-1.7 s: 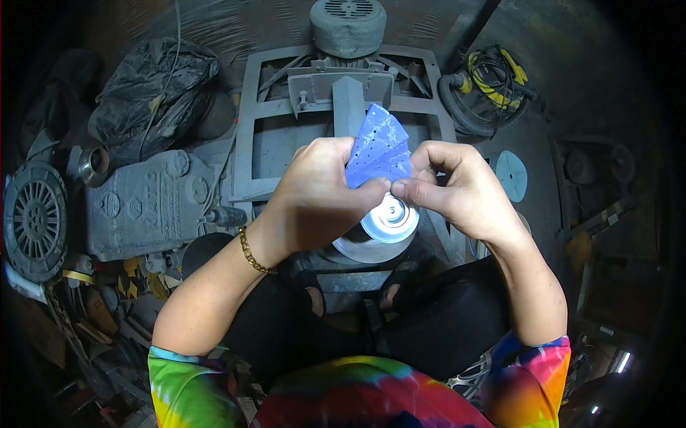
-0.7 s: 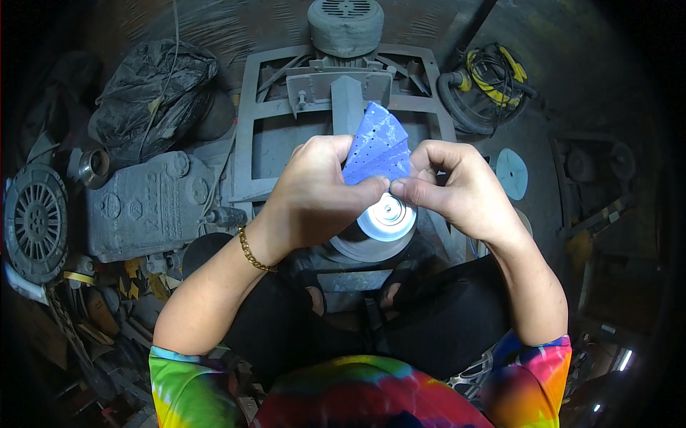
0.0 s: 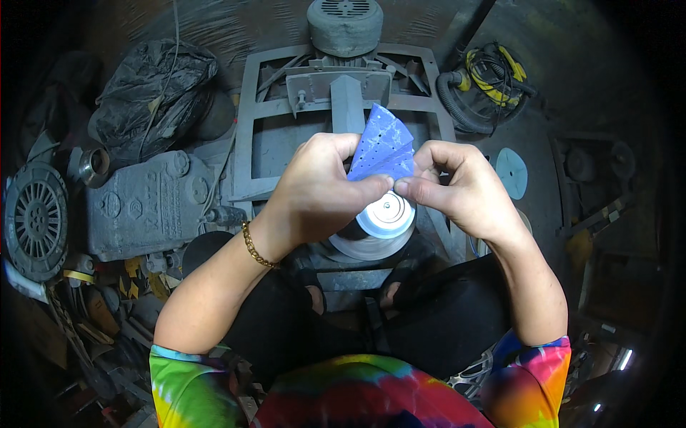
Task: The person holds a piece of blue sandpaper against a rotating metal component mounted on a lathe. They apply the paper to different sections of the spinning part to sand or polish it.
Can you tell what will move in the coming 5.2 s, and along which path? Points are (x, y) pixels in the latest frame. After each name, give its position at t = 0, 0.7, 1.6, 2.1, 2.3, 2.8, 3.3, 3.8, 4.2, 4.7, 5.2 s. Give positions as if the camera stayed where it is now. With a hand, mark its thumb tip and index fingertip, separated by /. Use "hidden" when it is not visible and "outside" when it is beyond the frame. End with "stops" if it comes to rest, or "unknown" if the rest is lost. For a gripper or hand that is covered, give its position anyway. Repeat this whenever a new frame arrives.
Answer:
folded blue sandpaper: (383, 148) (397, 152) (399, 126) (389, 137) (389, 141) (388, 142) (388, 144) (388, 146) (389, 147) (389, 148) (397, 149)
left hand: (383, 184)/(388, 171) (395, 184)/(399, 167) (399, 170)/(401, 158) (391, 180)/(395, 163) (393, 185)/(399, 169) (383, 184)/(386, 165) (386, 181)/(389, 172) (381, 187)/(387, 168) (385, 183)/(385, 173) (380, 187)/(388, 167) (382, 187)/(391, 169)
right hand: (398, 187)/(412, 188) (409, 189)/(424, 192) (415, 168)/(413, 162) (401, 177)/(406, 177) (396, 184)/(405, 187) (394, 187)/(404, 186) (394, 189)/(404, 185) (396, 188)/(403, 181) (395, 188)/(402, 181) (395, 188)/(404, 185) (399, 189)/(410, 187)

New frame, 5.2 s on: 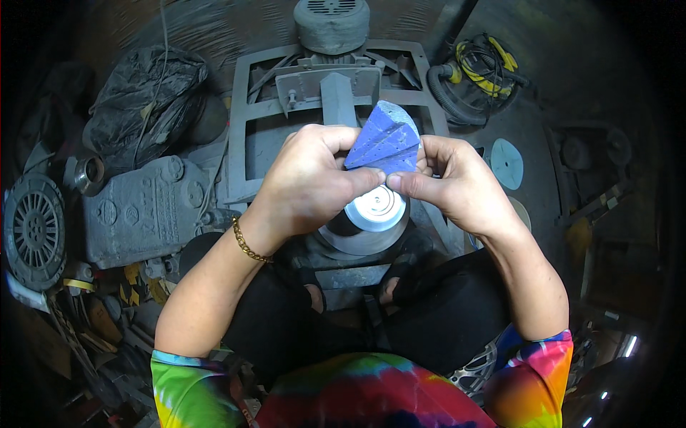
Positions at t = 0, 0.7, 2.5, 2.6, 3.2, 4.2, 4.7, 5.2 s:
folded blue sandpaper: (386, 141) (381, 144) (394, 142) (394, 142) (362, 145) (297, 111) hidden hidden
left hand: (373, 180)/(382, 162) (376, 180)/(372, 164) (379, 180)/(389, 163) (379, 179)/(388, 162) (360, 185)/(366, 164) (279, 140)/(330, 128) unknown
right hand: (390, 181)/(402, 179) (385, 181)/(407, 183) (394, 181)/(418, 186) (395, 181)/(418, 186) (374, 181)/(397, 186) (309, 155)/(331, 145) (329, 122)/(345, 118) (356, 138)/(368, 135)

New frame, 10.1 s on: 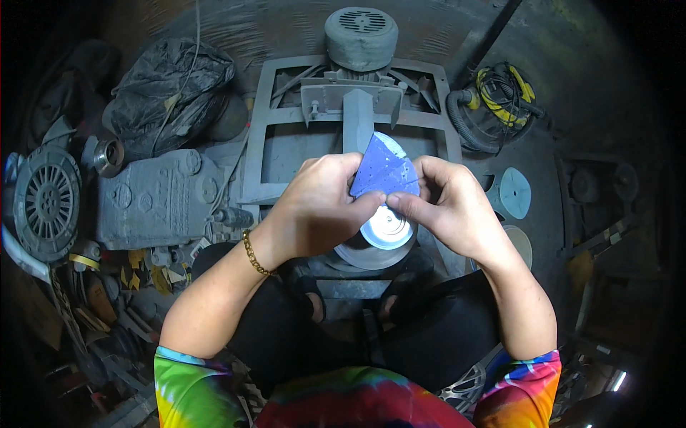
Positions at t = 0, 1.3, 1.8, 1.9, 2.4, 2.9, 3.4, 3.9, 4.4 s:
folded blue sandpaper: (385, 169) (389, 165) (397, 160) (396, 154) (389, 164) (383, 166) (387, 166) (392, 165) (393, 168)
left hand: (373, 199)/(373, 184) (378, 197)/(381, 185) (391, 194)/(393, 181) (392, 189)/(396, 174) (380, 195)/(387, 182) (373, 200)/(377, 185) (377, 200)/(380, 185) (382, 200)/(388, 186) (386, 201)/(384, 189)
right hand: (393, 203)/(405, 192) (396, 201)/(406, 192) (404, 194)/(409, 187) (405, 188)/(406, 179) (394, 198)/(401, 191) (389, 202)/(399, 195) unknown

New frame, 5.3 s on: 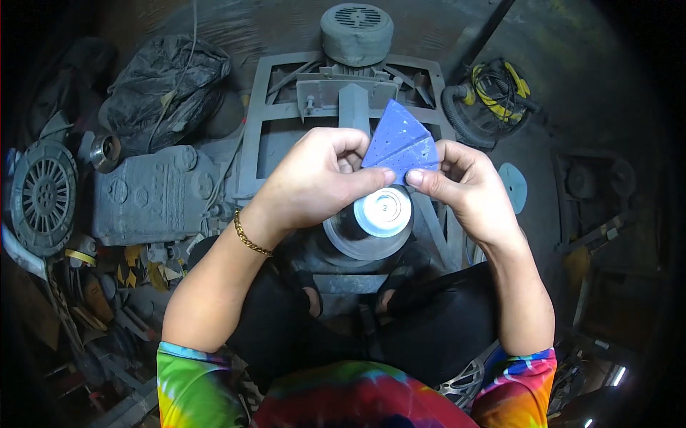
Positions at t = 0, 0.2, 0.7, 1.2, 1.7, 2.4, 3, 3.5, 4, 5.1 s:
folded blue sandpaper: (400, 143) (396, 155) (395, 156) (402, 164) (408, 168) (401, 170) (400, 163) (404, 162) stops
left hand: (384, 177)/(385, 165) (381, 187)/(378, 178) (381, 186)/(378, 177) (386, 191)/(380, 184) (387, 193)/(382, 181) (386, 197)/(369, 183) (383, 191)/(378, 177) (383, 190)/(378, 179) stops
right hand: (410, 176)/(409, 168) (398, 188)/(404, 183) (398, 188)/(406, 181) (406, 192)/(414, 187) (411, 194)/(419, 188) (400, 193)/(413, 192) (403, 193)/(408, 188) (405, 194)/(412, 190) (403, 197)/(409, 195) (405, 196)/(414, 197)

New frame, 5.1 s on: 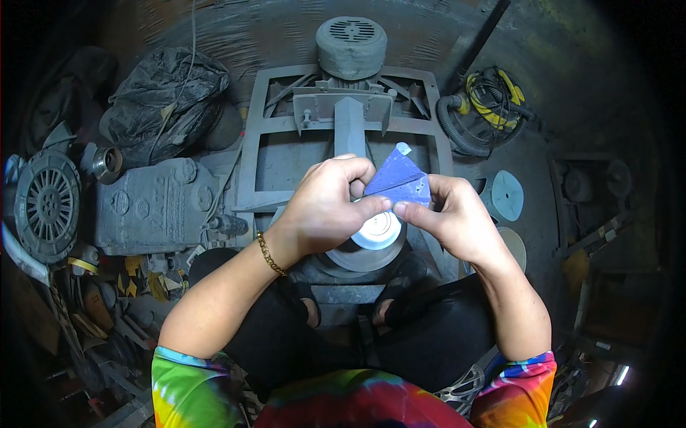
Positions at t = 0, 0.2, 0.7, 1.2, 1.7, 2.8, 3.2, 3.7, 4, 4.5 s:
folded blue sandpaper: (399, 179) (400, 177) (397, 178) (392, 184) (393, 183) (390, 138) (389, 128) (385, 147) (382, 165) (379, 171)
left hand: (379, 205)/(367, 194) (380, 205)/(368, 196) (378, 204)/(363, 197) (375, 207)/(359, 201) (375, 207)/(361, 200) (386, 169)/(388, 154) (385, 165)/(390, 167) (377, 169)/(380, 162) (377, 187)/(379, 179) (367, 198)/(358, 195)
right hand: (397, 209)/(406, 210) (398, 209)/(408, 210) (396, 209)/(408, 210) (391, 212)/(398, 208) (392, 211)/(400, 208) (418, 188)/(436, 151) (416, 163)/(424, 153) (405, 173)/(406, 184) (397, 186)/(398, 191) (383, 203)/(393, 205)

